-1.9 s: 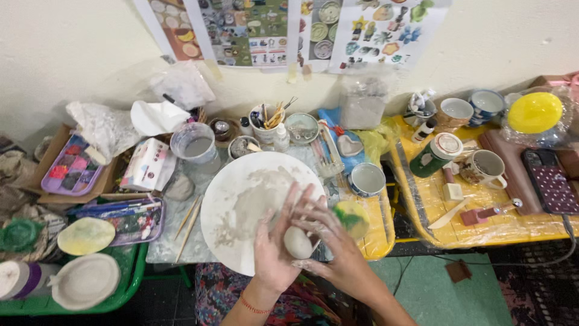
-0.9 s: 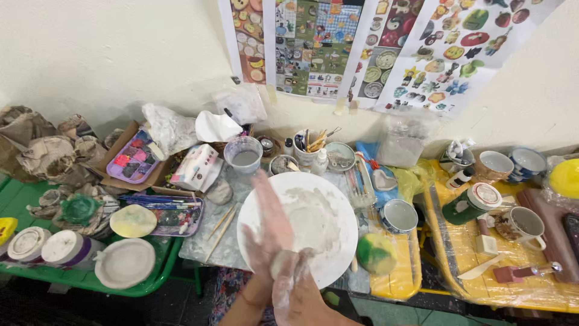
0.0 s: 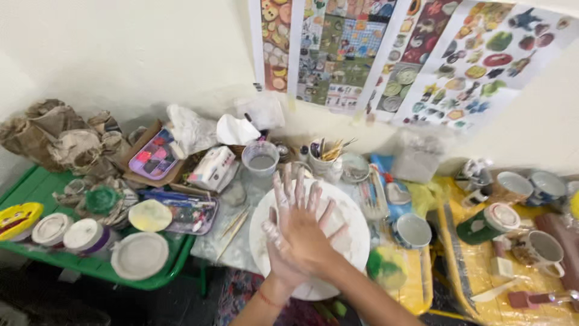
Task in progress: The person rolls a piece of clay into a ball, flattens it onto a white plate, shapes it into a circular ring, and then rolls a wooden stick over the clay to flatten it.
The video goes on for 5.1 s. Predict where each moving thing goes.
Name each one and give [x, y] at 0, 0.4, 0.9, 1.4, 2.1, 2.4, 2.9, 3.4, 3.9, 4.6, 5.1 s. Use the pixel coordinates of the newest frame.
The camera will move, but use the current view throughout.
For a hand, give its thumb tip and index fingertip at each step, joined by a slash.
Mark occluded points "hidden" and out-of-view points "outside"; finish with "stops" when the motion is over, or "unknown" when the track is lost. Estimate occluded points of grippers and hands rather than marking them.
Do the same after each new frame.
gray piece of clay: hidden hidden hidden [337, 223] [299, 231] [331, 216] [331, 216] [333, 217] [306, 231] [346, 237] [340, 233]
left hand: [263, 214]/[299, 183] [253, 209]/[299, 171] [272, 196]/[306, 168] [277, 200]/[307, 183] [264, 196]/[297, 176] [268, 199]/[300, 178] [283, 201]/[315, 179] [278, 184]/[317, 167] [283, 187]/[320, 170] [288, 199]/[318, 180] [290, 213]/[320, 194]
right hand: [259, 222]/[277, 171] [262, 211]/[273, 160] [252, 206]/[256, 152] [337, 181]/[309, 144] [303, 246]/[311, 184] [320, 234]/[326, 214] [268, 206]/[295, 165] [320, 171]/[294, 136] [298, 186]/[291, 175] [321, 245]/[334, 226] [287, 210]/[292, 174]

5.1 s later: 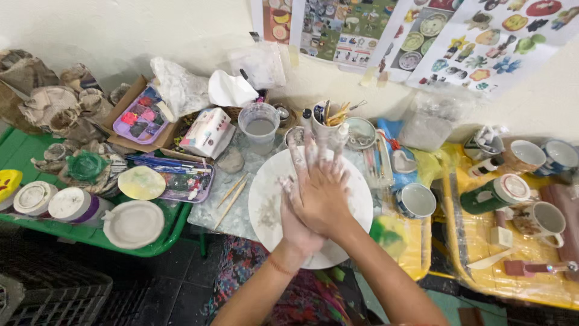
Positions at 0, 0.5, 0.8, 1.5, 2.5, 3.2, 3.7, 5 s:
gray piece of clay: [344, 212] [339, 207] [333, 221] [341, 250] [347, 250] [337, 255] [346, 258] [352, 255]
left hand: [290, 191]/[322, 171] [349, 229]/[332, 174] [316, 217]/[324, 180] [340, 252]/[341, 243] [348, 259]/[351, 257] [336, 251]/[340, 248] [340, 261]/[335, 250] [342, 259]/[348, 256]
right hand: [287, 188]/[292, 149] [366, 166]/[365, 155] [365, 213]/[360, 197] [349, 253]/[349, 232] [351, 248]/[346, 242] [349, 254]/[346, 247] [350, 250]/[348, 245] [364, 255]/[361, 236]

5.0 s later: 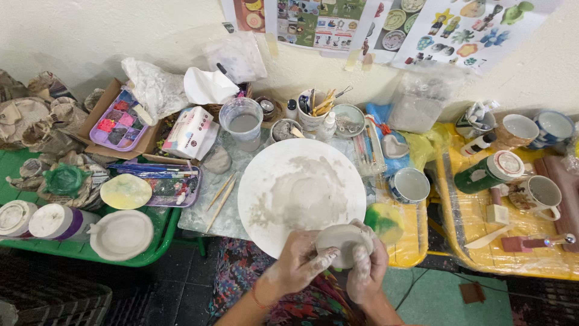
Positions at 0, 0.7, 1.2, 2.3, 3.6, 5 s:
gray piece of clay: [344, 245] [344, 274] [337, 271] [330, 247] [317, 239] [328, 250]
left hand: [332, 252]/[340, 246] [324, 274]/[349, 247] [318, 264]/[334, 248] [325, 256]/[324, 236] [313, 232]/[308, 232] [331, 260]/[333, 250]
right hand: [355, 245]/[352, 224] [329, 277]/[342, 261] [328, 274]/[335, 264] [328, 249]/[327, 236] [327, 229]/[329, 220] [336, 254]/[339, 235]

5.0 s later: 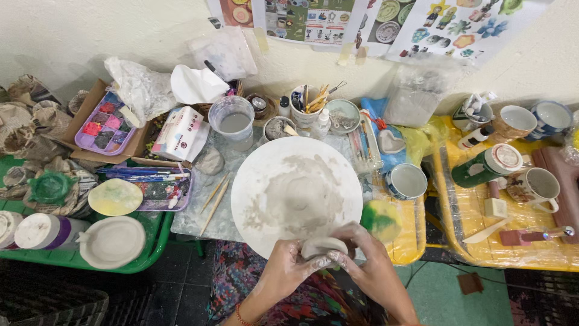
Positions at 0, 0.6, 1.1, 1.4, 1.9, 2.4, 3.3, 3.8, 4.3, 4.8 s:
gray piece of clay: [324, 250] [321, 255] [323, 249] [331, 242] [334, 245] [334, 241] [331, 244] [346, 240] [331, 235] [329, 213]
left hand: [327, 261]/[329, 250] [332, 267]/[334, 257] [329, 263]/[334, 252] [326, 260]/[316, 241] [327, 246]/[330, 242] [332, 254]/[334, 258] [328, 249]/[324, 233] [342, 249]/[348, 230] [309, 219]/[323, 218] [295, 209]/[329, 195]
right hand: [331, 255]/[335, 234] [326, 256]/[330, 245] [332, 242]/[332, 223] [330, 242]/[322, 233] [344, 243]/[335, 244] [346, 251]/[335, 252] [335, 241]/[332, 230] [350, 248]/[348, 228] [392, 192]/[396, 185] [321, 276]/[324, 228]

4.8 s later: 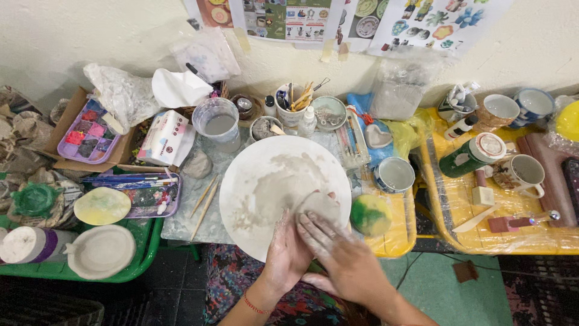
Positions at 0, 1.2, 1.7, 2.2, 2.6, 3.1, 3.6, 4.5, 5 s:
gray piece of clay: [318, 212] [291, 215] [297, 221] [310, 224] [303, 235] [295, 236] [295, 230] [284, 226] [288, 220]
left hand: [284, 210]/[318, 195] [251, 216]/[288, 201] [255, 223]/[295, 207] [284, 239]/[298, 204] [288, 226]/[298, 203] [292, 227]/[300, 209] [288, 219]/[296, 207] [256, 224]/[281, 208] [258, 220]/[279, 204]
right hand: [313, 276]/[314, 228] [282, 251]/[288, 210] [295, 250]/[284, 225] [328, 228]/[330, 213] [389, 189]/[387, 172] [378, 185]/[385, 186] [326, 245]/[321, 217] [261, 284]/[269, 226] [280, 268]/[288, 212]

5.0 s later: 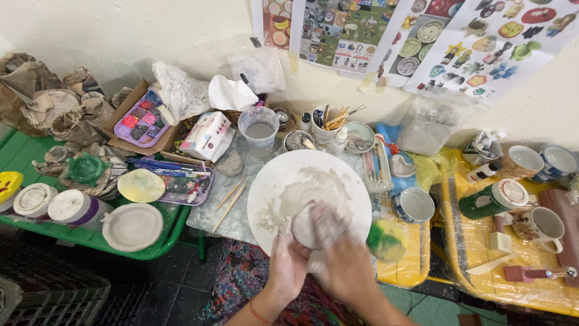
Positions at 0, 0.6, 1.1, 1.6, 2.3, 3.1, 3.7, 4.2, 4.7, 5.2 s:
gray piece of clay: [314, 225] [309, 230] [322, 236] [317, 233] [323, 233] [327, 238] [332, 241] [342, 241] [341, 252] [322, 234]
left hand: [286, 221]/[307, 210] [298, 223]/[310, 213] [320, 235]/[325, 220] [308, 227]/[314, 203] [321, 236]/[326, 212] [328, 236]/[334, 218] [332, 237]/[337, 226] [335, 242]/[337, 231] [335, 258]/[334, 243] [314, 228]/[312, 232]
right hand: [302, 269]/[316, 218] [340, 249]/[354, 222] [331, 230]/[326, 227] [327, 232]/[323, 222] [330, 238]/[330, 226] [339, 236]/[335, 227] [347, 232]/[341, 230] [363, 229]/[356, 229] [355, 248]/[350, 244] [339, 229]/[340, 221]

